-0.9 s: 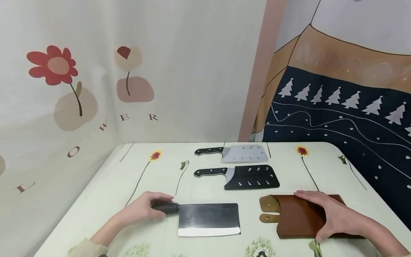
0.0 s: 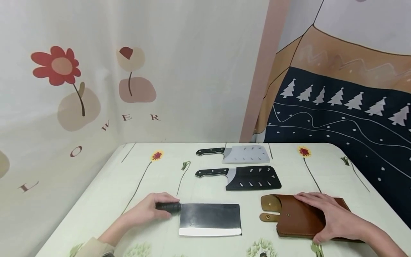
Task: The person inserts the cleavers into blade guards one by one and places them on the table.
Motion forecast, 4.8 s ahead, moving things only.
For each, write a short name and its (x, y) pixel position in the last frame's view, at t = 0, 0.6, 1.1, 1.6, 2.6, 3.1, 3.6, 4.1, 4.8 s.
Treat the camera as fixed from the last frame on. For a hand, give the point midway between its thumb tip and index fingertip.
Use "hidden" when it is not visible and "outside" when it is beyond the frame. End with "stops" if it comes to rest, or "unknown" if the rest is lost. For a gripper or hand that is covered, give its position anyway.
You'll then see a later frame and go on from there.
steel cleaver with round black handle: (200, 217) (203, 211) (210, 198) (215, 196) (225, 203) (228, 204) (234, 206) stops
brown leather blade sheath: (307, 216) (300, 210) (294, 206) (290, 202) (283, 203) (279, 204) (276, 207) (271, 209) (266, 210)
left hand: (170, 209) (170, 203) (175, 194) (180, 190) (191, 195) (195, 196) (200, 199) (208, 202) (212, 202)
right hand: (296, 218) (288, 211) (282, 208) (277, 203) (268, 205) (265, 206) (263, 209) (258, 211) (252, 213)

